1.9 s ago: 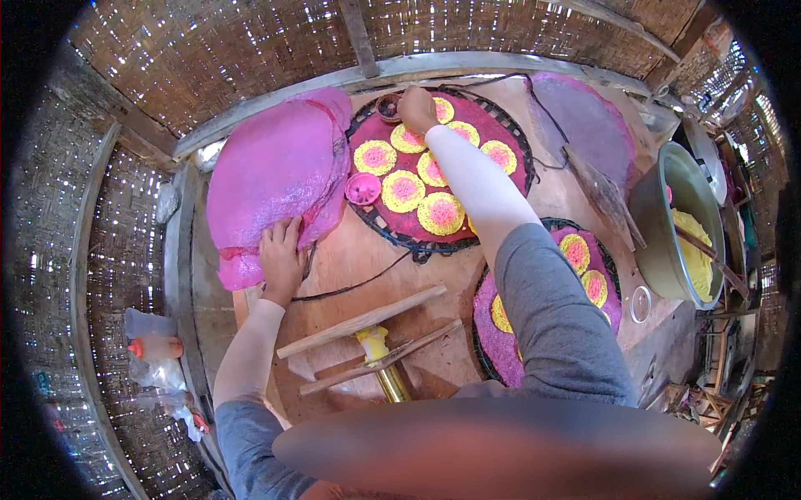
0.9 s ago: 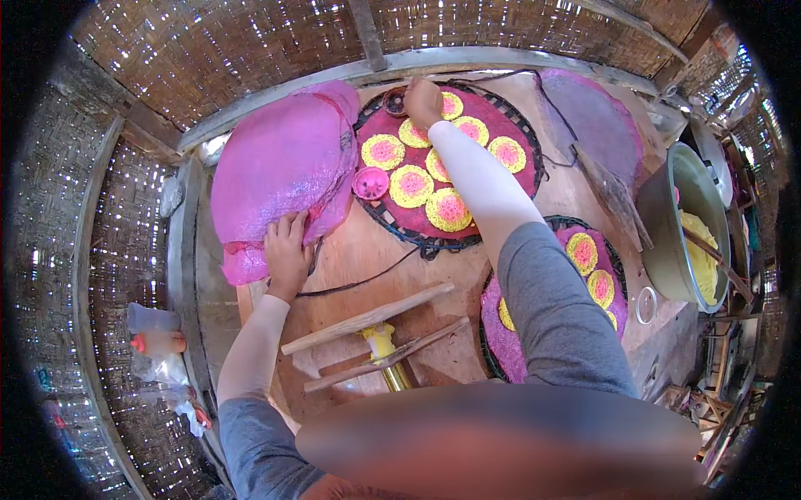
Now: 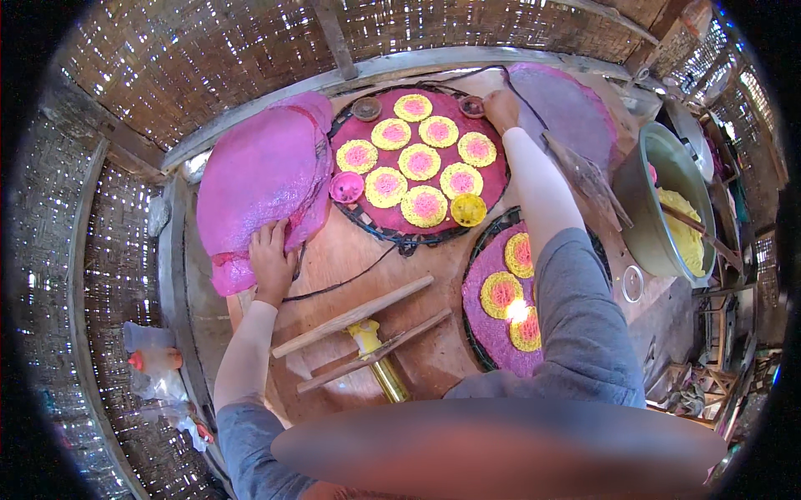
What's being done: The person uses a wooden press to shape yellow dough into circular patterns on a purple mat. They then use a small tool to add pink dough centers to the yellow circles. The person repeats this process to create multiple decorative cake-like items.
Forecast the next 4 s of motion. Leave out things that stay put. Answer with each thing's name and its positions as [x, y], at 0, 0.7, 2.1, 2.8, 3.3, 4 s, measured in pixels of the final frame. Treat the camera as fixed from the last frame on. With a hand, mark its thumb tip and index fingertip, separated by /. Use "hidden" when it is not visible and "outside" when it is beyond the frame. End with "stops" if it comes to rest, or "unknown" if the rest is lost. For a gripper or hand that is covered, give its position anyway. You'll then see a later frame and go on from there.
woven tray with purple mat and eight dough rounds: [523, 295] [523, 295] [411, 141] [415, 153] stops
small brown cup: [472, 106] [528, 130] hidden hidden hidden hidden
left hand: [291, 249]/[282, 220] [432, 372]/[417, 345] [319, 170]/[330, 166] [368, 248]/[359, 231] [538, 403]/[524, 398] outside
right hand: [484, 96]/[487, 96] [592, 240]/[592, 236] [497, 94]/[494, 93] [506, 220]/[498, 212] [536, 366]/[526, 364] outside

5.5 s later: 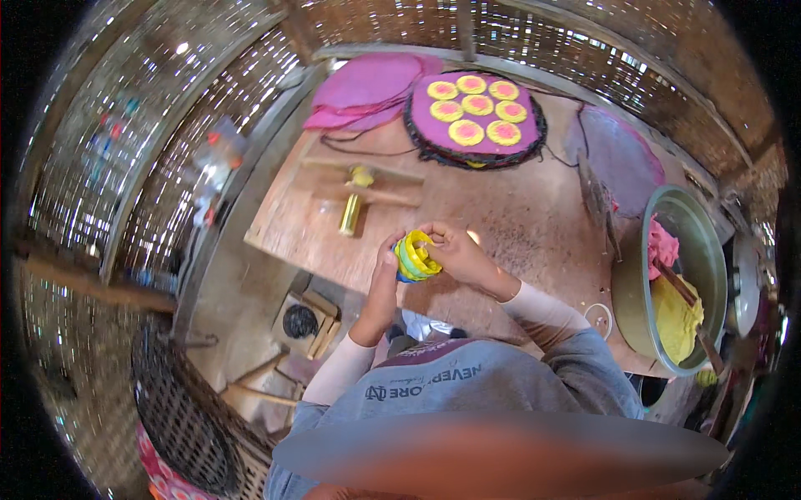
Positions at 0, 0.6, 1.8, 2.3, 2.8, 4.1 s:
small blue cup: [407, 271] [441, 166] [441, 166] [441, 166] [478, 143] [529, 123]
small green cup: [411, 262] [440, 131] [441, 73] stops
small translucent yellow cup: [409, 267] [435, 135] [436, 123] stops
small bright yellow cup: [419, 252] [449, 125] [486, 67] [497, 70] stops
left hand: [391, 252]/[401, 232] [438, 193]/[445, 184] [443, 246]/[453, 219] [442, 253]/[455, 234] [445, 263]/[456, 246] [459, 270]/[454, 263]
right hand: [420, 241]/[411, 235] [454, 121]/[455, 121] [491, 64]/[493, 68] [477, 88]/[481, 89] [492, 160]/[494, 156] [387, 104]/[387, 102]

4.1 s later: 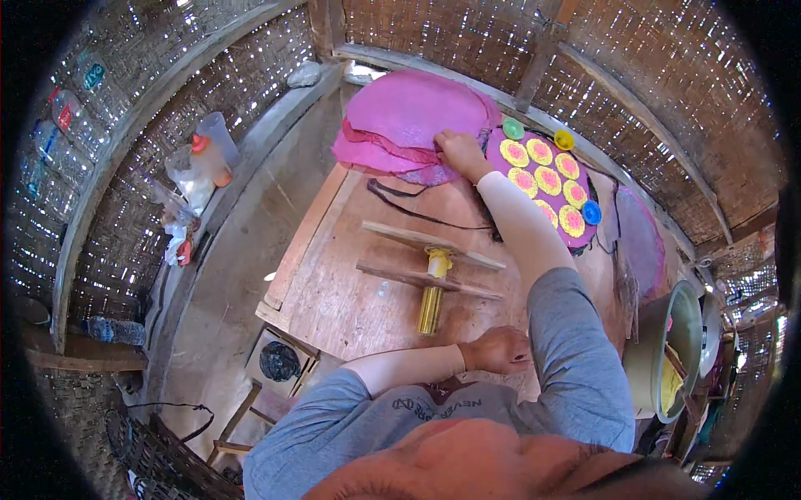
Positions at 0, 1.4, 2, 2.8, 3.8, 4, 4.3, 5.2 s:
round purple mat: [416, 110] [451, 290] [489, 317] [575, 354] stops
round pink mat with printed lettering: hidden [440, 368] [383, 298] [401, 311] [413, 108] [418, 121] stops
black woven lattice tray: hidden outside outside outside outside [197, 496] [195, 491] outside
left hand: [527, 364]/[519, 354] [335, 343]/[383, 313] [336, 355]/[306, 345] [331, 338]/[325, 334] outside outside outside outside
right hand: [441, 147]/[440, 143] [544, 300]/[542, 289] [576, 294]/[582, 285] [450, 253]/[454, 229] [452, 131]/[455, 123] [370, 145]/[369, 132] [212, 474]/[199, 456] [433, 495]/[417, 464]

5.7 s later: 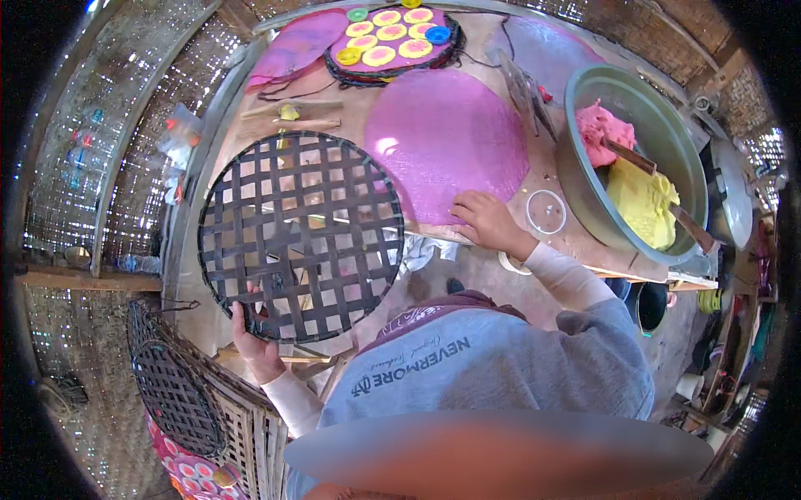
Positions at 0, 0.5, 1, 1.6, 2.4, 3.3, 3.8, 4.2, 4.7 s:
round purple mat: [446, 145] [409, 101] [421, 183] [421, 182] [417, 186] [422, 162] stops
black woven lattice tray: [302, 235] [334, 217] [414, 193] [414, 194] [414, 188] [422, 164] stops
white plastic ring: [544, 211] [544, 211] [544, 211] [544, 211] [544, 211] [544, 211] [556, 212] [429, 154] [360, 163]
pale wooden press plunger: [289, 109] [289, 109] [289, 109] [289, 109] [289, 109] [289, 109] [289, 109] [305, 103] [316, 101]
left hand: [231, 304]/[242, 287] [264, 278]/[277, 261] [343, 231]/[367, 215] [336, 235]/[361, 222] [351, 231]/[359, 218] [339, 170]/[330, 169] [296, 142]/[282, 138] [301, 136]/[300, 141] [313, 140]/[312, 122]
right hand: [459, 226]/[456, 210] [452, 118]/[453, 107] [430, 257]/[428, 249] [420, 248]/[420, 240] [455, 176]/[463, 161] [507, 183]/[517, 178] [550, 232]/[558, 227] [442, 186]/[445, 181] [365, 111]/[371, 107]

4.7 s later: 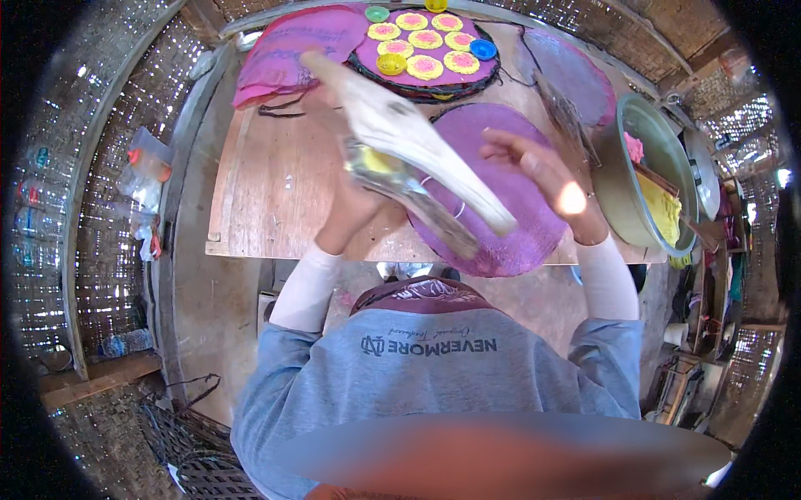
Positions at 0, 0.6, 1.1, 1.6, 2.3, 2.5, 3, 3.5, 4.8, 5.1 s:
white plastic ring: [442, 199] [442, 199] [442, 199] [442, 199] [442, 199] [442, 199] [442, 199] [437, 201] [448, 155] [448, 155]
brass press barrel with wooden handle: [382, 179] [449, 171] [437, 180] [436, 183] [427, 174] [429, 186] [440, 151] [376, 145] [464, 112] [448, 129]
pale wooden press plunger: [398, 127] [491, 132] [463, 151] [453, 162] [442, 159] [446, 171] [473, 131] [384, 111] [488, 95] [467, 119]
left hand: [397, 178]/[389, 155] [294, 64]/[368, 17] [343, 99]/[384, 80] [349, 106]/[373, 103] [342, 103]/[361, 101] [350, 122]/[374, 115] [467, 168]/[462, 125] [404, 146]/[388, 121] [364, 31]/[410, 16] [370, 58]/[380, 74]
right hand: [515, 161]/[487, 147] [542, 192]/[500, 201] [504, 162]/[483, 189] [493, 177]/[487, 213] [478, 181]/[500, 212] [481, 190]/[503, 220] [514, 150]/[492, 185] [437, 229]/[450, 179] [524, 127]/[509, 158] [495, 136]/[507, 174]

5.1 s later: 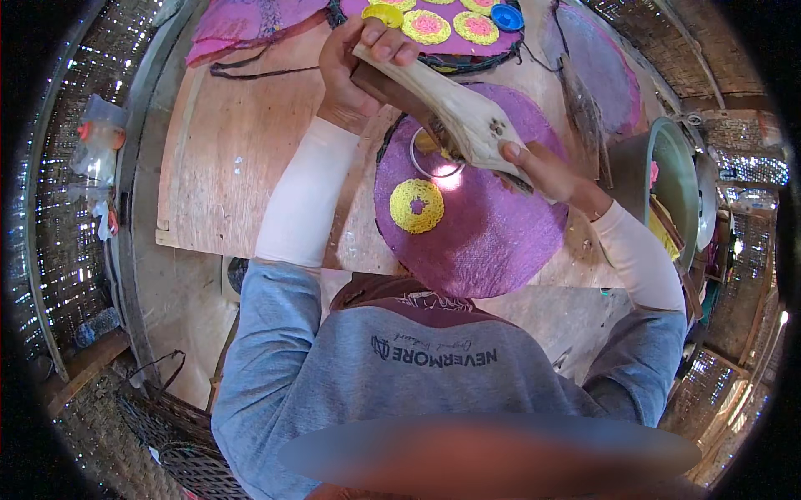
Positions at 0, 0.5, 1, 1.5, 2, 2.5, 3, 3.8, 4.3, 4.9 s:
white plastic ring: [438, 150] [438, 150] [438, 150] [438, 150] [440, 148] [465, 155] [452, 255] stops
brass press barrel with wooden handle: [444, 137] [456, 141] [437, 151] [420, 103] [293, 135] [282, 144] [335, 192] [429, 273] [467, 317] [473, 269]
pale wooden press plunger: [473, 122] [484, 123] [457, 135] [448, 70] [293, 97] [280, 105] [348, 150] [569, 430] [590, 189] [550, 144]
left hand: [347, 15]/[357, 39] [370, 35]/[372, 60] [336, 44]/[344, 67] [455, 115]/[447, 65] [322, 131]/[308, 108] [315, 135]/[302, 117] [384, 167]/[364, 130] [392, 269]/[447, 241] [514, 290]/[531, 270] [510, 197]/[495, 163]
right hand: [503, 141]/[506, 183] [518, 145]/[530, 178] [488, 154]/[518, 191] [518, 127]/[479, 134] [443, 182]/[450, 109] [463, 198]/[488, 119] [488, 258]/[542, 214] [538, 404]/[611, 435] [683, 213]/[681, 198] [672, 190]/[672, 185]

